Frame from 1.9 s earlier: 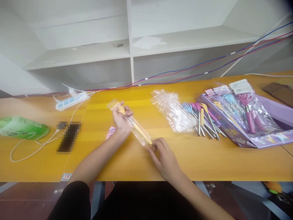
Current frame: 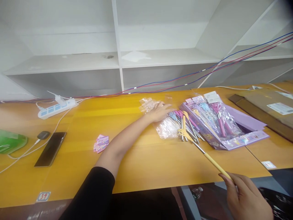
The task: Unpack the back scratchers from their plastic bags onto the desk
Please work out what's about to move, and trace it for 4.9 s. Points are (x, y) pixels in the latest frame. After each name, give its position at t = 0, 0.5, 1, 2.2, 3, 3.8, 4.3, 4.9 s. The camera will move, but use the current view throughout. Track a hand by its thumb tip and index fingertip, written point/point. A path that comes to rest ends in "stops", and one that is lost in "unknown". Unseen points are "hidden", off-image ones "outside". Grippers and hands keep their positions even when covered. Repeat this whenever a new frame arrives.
yellow back scratcher: (201, 150) (202, 152) (197, 145) (150, 137) (152, 170) (152, 144) (159, 182) (163, 156)
yellow handle sleeve: (217, 166) (215, 167) (207, 160) hidden hidden (135, 139) (128, 174) (130, 143)
left hand: (164, 114)/(175, 111) (171, 113)/(175, 115) (177, 138)/(175, 130) (131, 140)/(132, 143) (131, 175)/(133, 182) (130, 138)/(130, 141) (124, 173)/(122, 181) (136, 145)/(138, 151)
right hand: (223, 179)/(219, 174) (220, 178)/(215, 174) (214, 171)/(206, 170) (141, 132)/(144, 139) (128, 167)/(146, 177) (136, 133)/(147, 145) (131, 178)/(152, 194) (172, 152)/(162, 160)

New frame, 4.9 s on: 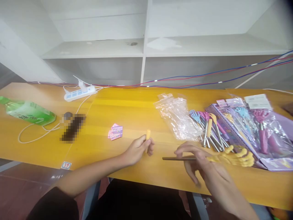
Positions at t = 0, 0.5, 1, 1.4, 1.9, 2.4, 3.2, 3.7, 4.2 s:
yellow back scratcher: (206, 158) (174, 138) (232, 114) (225, 117) (204, 128) stops
yellow handle sleeve: (148, 135) hidden hidden hidden (202, 134) stops
purple back scratcher: hidden hidden hidden hidden hidden (256, 128) (148, 150) (126, 147) (125, 147)
clear plastic bag: hidden hidden hidden hidden hidden (254, 121) (149, 152) (126, 146) (127, 146)
purple handle sleeve: hidden hidden hidden hidden hidden hidden (154, 164) (116, 154) (115, 153)
pink label card: hidden hidden hidden hidden hidden (244, 94) (138, 118) (144, 122) (147, 126)
left hand: (153, 139)/(153, 144) (171, 139)/(178, 142) (163, 140)/(181, 155) (167, 144)/(181, 162) (168, 145)/(180, 164) (169, 146)/(180, 164) (147, 122)/(147, 121) (147, 127)/(148, 140) (147, 130)/(147, 144)
right hand: (198, 154)/(181, 159) (167, 141)/(166, 135) (222, 122)/(230, 115) (208, 119)/(214, 117) (230, 116)/(236, 118) (248, 112)/(254, 112) (143, 138)/(139, 129) (146, 126)/(146, 125) (156, 121)/(152, 125)

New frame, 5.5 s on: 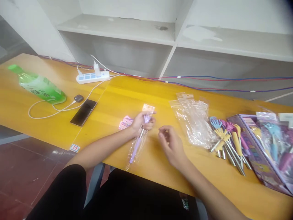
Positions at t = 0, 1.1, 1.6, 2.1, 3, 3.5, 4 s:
purple back scratcher: (139, 138) (156, 140) (183, 160) (221, 190) (158, 144) (152, 149) (155, 138)
clear plastic bag: (139, 137) (144, 121) (172, 114) (199, 107) (212, 120) stops
purple handle sleeve: (135, 152) (168, 155) (202, 177) (254, 210) (169, 152) (165, 166) (160, 138)
left hand: (151, 113)/(157, 113) (131, 95)/(137, 92) unknown
right hand: (161, 132)/(160, 131) (177, 167)/(174, 164) unknown

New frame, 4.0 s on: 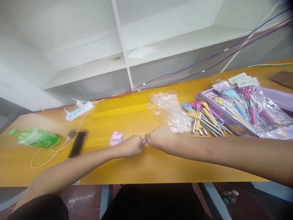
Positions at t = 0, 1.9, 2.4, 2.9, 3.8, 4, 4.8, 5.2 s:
purple back scratcher: (141, 144) (143, 163) (140, 143) (173, 140) (199, 113) stops
purple handle sleeve: (145, 142) (165, 129) (167, 142) (180, 147) (199, 116) stops
yellow back scratcher: hidden hidden hidden hidden (219, 102) (222, 100) (250, 90) (147, 143)
clear plastic bag: hidden hidden hidden hidden hidden hidden (258, 79) (147, 143)
pink label card: hidden hidden hidden hidden hidden hidden (280, 38) (137, 124)
left hand: (143, 147)/(138, 149) (166, 199)/(137, 175) (141, 128)/(142, 135) (167, 143)/(175, 158) (169, 154)/(173, 165) (169, 158)/(173, 165) (168, 164)/(171, 165) (145, 129)/(142, 126)
right hand: (152, 140)/(154, 142) (159, 103)/(166, 109) (165, 139)/(159, 137) (177, 139)/(173, 139) (214, 99)/(219, 96) (223, 105)/(231, 104) (249, 85)/(262, 83) (143, 144)/(143, 140)

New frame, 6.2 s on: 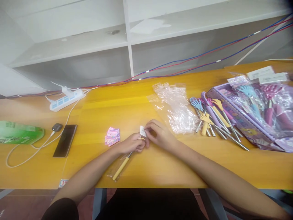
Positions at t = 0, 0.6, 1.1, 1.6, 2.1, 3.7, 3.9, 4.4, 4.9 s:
yellow back scratcher: (128, 158) (134, 160) (140, 162) (140, 162) (140, 162) (139, 162) (140, 154) (142, 135) (159, 126)
clear plastic bag: (127, 157) (135, 160) (140, 160) (140, 160) (140, 161) (139, 165) (140, 155) (141, 131) (167, 113)
pink label card: (143, 131) (146, 130) (144, 131) (145, 131) (146, 132) (114, 135) stops
left hand: (145, 144)/(147, 146) (146, 135)/(147, 132) (149, 138)/(149, 131) (149, 139)/(150, 132) (150, 141)/(151, 132) (145, 140)/(146, 134) unknown
right hand: (147, 131)/(145, 132) (154, 128)/(149, 132) (146, 132)/(146, 131) (147, 133)/(147, 132) (149, 132)/(149, 133) (115, 134)/(115, 134) (121, 123)/(120, 122) (138, 138)/(142, 140) (169, 103)/(161, 106)

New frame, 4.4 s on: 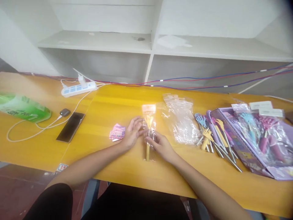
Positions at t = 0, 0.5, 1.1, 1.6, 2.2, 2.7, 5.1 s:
yellow back scratcher: (148, 136) (170, 130) (156, 122) (152, 122) (157, 121) (155, 122) (172, 125)
clear plastic bag: (149, 131) (180, 119) (168, 113) (166, 114) (171, 111) (183, 120) hidden
left hand: (140, 123)/(141, 119) (157, 148)/(157, 141) (147, 134)/(143, 133) (143, 132)/(141, 130) (148, 131)/(143, 132) (147, 127)/(139, 127) (152, 136)/(153, 139)
right hand: (145, 137)/(147, 140) (189, 110)/(177, 111) (172, 107)/(170, 108) (166, 112)/(164, 111) (172, 107)/(170, 107) (166, 119)/(170, 116) unknown

